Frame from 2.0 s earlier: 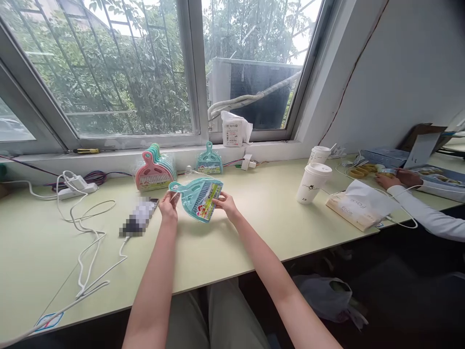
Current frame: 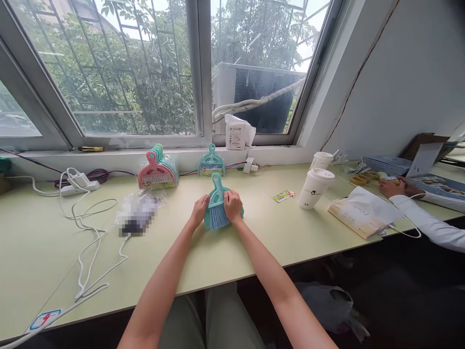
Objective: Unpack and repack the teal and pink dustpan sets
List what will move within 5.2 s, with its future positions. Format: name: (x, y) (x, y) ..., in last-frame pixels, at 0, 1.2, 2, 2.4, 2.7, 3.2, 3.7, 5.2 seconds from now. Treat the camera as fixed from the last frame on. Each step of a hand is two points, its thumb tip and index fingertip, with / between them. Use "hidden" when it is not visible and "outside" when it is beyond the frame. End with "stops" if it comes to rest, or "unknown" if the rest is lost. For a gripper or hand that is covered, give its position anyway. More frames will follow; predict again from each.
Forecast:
teal dustpan: (222, 210) (206, 208) (208, 209) (230, 213) (228, 211) (227, 209) (231, 200) (192, 194)
teal hand brush: (217, 203) (247, 206) (243, 207) (227, 212) (226, 210) (226, 209) (226, 202) (191, 193)
colorful label card: (283, 196) (283, 196) (283, 196) (283, 196) (283, 196) (283, 196) (283, 196) (219, 208)
left hand: (210, 195)/(211, 204) (189, 203)/(188, 205) (192, 203)/(191, 206) (212, 208)/(211, 212) (208, 209)/(210, 201) (210, 213)/(216, 213) (216, 199)/(219, 194) (180, 195)/(183, 194)
right hand: (225, 193)/(222, 198) (244, 197)/(246, 199) (238, 200)/(239, 200) (223, 205)/(222, 205) (220, 209)/(219, 207) (219, 208)/(219, 208) (225, 195)/(226, 195) (227, 205)/(225, 204)

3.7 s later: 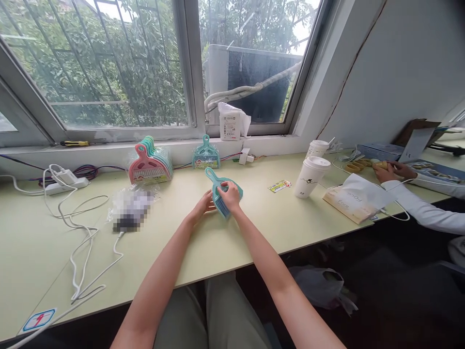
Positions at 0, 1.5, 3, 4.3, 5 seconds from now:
teal dustpan: (227, 192) (186, 187) (205, 186) (209, 189) (204, 196)
teal hand brush: (221, 194) (185, 186) (203, 185) (207, 187) (202, 195)
colorful label card: (279, 186) (214, 200) (211, 192) (212, 193) (212, 198)
clear plastic bag: (133, 204) (133, 204) (133, 204) (170, 191) (174, 184)
left hand: (211, 191)/(213, 186) (174, 189)/(177, 187) (204, 194)/(199, 187) (175, 197)/(182, 190) (180, 196)/(190, 186)
right hand: (219, 187)/(221, 186) (223, 197)/(220, 196) (213, 188)/(225, 178) (216, 193)/(219, 189) (214, 196)/(215, 193)

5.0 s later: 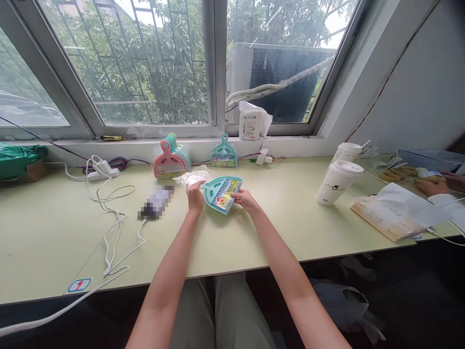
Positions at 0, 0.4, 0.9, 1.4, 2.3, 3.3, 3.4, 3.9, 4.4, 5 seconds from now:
teal dustpan: (220, 193) (221, 186) (223, 184) (224, 181) (227, 177) (229, 176) (226, 176) (221, 178) (219, 184) (223, 185)
teal hand brush: (219, 192) (220, 185) (221, 182) (222, 179) (225, 175) (227, 174) (225, 174) (219, 176) (218, 182) (223, 183)
colorful label card: (229, 196) (226, 192) (228, 190) (230, 188) (231, 187) (234, 185) (231, 185) (225, 188) (221, 190) (226, 194)
clear plastic bag: (193, 179) (191, 176) (207, 172) (214, 170) (221, 167) (227, 171) (225, 173) (222, 184) (219, 186) (223, 189)
left hand: (197, 191)/(207, 182) (192, 181)/(179, 177) (207, 182)/(206, 177) (218, 185)/(218, 181) (220, 185)/(215, 184) (223, 184)/(221, 182) (222, 184)/(220, 183) (215, 185)/(211, 182) (211, 191)/(212, 189) (219, 191)/(217, 186)
right hand: (230, 194)/(231, 191) (227, 191)/(230, 189) (229, 189)/(232, 186) (230, 187)/(234, 184) (230, 185)/(235, 183) (234, 183)/(239, 180) (232, 184)/(237, 181) (235, 185)/(236, 186) (237, 185)/(235, 186) (237, 190)/(239, 184)

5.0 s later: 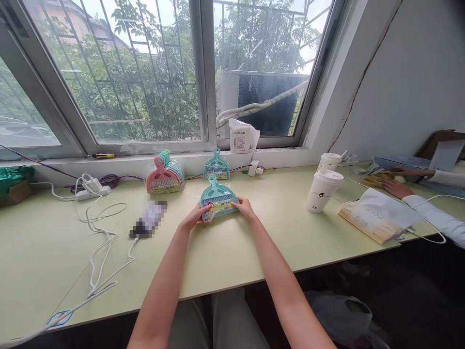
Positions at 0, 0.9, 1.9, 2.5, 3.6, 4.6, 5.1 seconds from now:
teal dustpan: (217, 198) (223, 187) (214, 173) (215, 166) stops
teal hand brush: (217, 196) (223, 185) (215, 171) (215, 165) stops
colorful label card: (220, 207) (222, 199) (215, 184) (215, 175) stops
clear plastic bag: (217, 202) (223, 190) (214, 175) (215, 167) stops
left hand: (213, 205)/(211, 200) (207, 201)/(208, 201) (204, 184)/(203, 181) (206, 176)/(202, 174) (207, 179)/(204, 173) (182, 192)/(182, 185) (157, 188)/(146, 184)
right hand: (230, 202)/(232, 196) (234, 198)/(240, 197) (231, 183)/(227, 180) (226, 175)/(230, 171) (228, 174)/(230, 169) (226, 196)/(222, 194) (226, 200)/(221, 199)

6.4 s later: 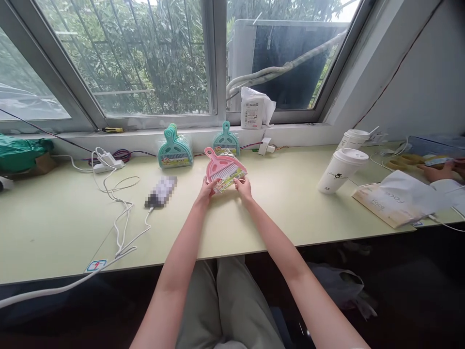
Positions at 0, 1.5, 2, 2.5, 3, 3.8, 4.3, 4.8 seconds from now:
pink dustpan: (224, 170) (229, 170) (211, 176) (229, 177) (234, 178) (226, 174) (210, 173) (213, 189)
pink hand brush: (222, 169) (228, 169) (210, 176) (229, 177) (233, 179) (225, 176) (248, 179) (251, 190)
colorful label card: (229, 180) (236, 177) (259, 172) (267, 187) stops
clear plastic bag: (225, 174) (161, 185) stops
left hand: (219, 178)/(213, 173) (185, 171)/(176, 168) (199, 176)/(198, 174) (223, 179)/(218, 170) (229, 183)/(227, 171) (215, 174)/(214, 166) (191, 175)/(190, 170) (198, 181)/(198, 181)

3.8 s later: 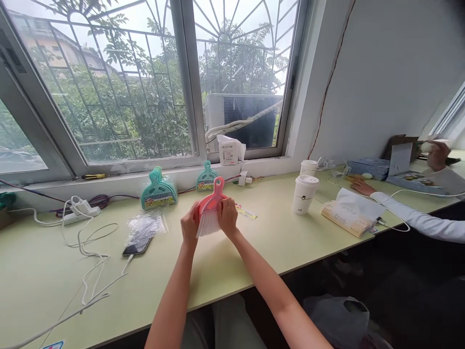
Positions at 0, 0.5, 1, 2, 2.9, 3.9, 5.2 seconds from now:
pink dustpan: (212, 207) (197, 209) (201, 224) (228, 224) (225, 225) (184, 212) (204, 212)
pink hand brush: (211, 209) (233, 210) (238, 221) (226, 224) (223, 225) (183, 211) (202, 211)
colorful label card: (247, 213) (247, 213) (247, 213) (247, 213) (247, 213) (218, 224) (210, 217)
left hand: (201, 208)/(200, 201) (178, 213)/(177, 208) (185, 218)/(185, 218) (205, 224)/(208, 212) (205, 222)/(208, 215) (183, 217)/(181, 213) (206, 221)/(202, 209)
right hand: (221, 203)/(219, 207) (236, 200)/(235, 203) (232, 216)/(235, 214) (220, 222)/(219, 223) (217, 223)/(218, 223) (220, 221)/(219, 215) (213, 216)/(214, 209)

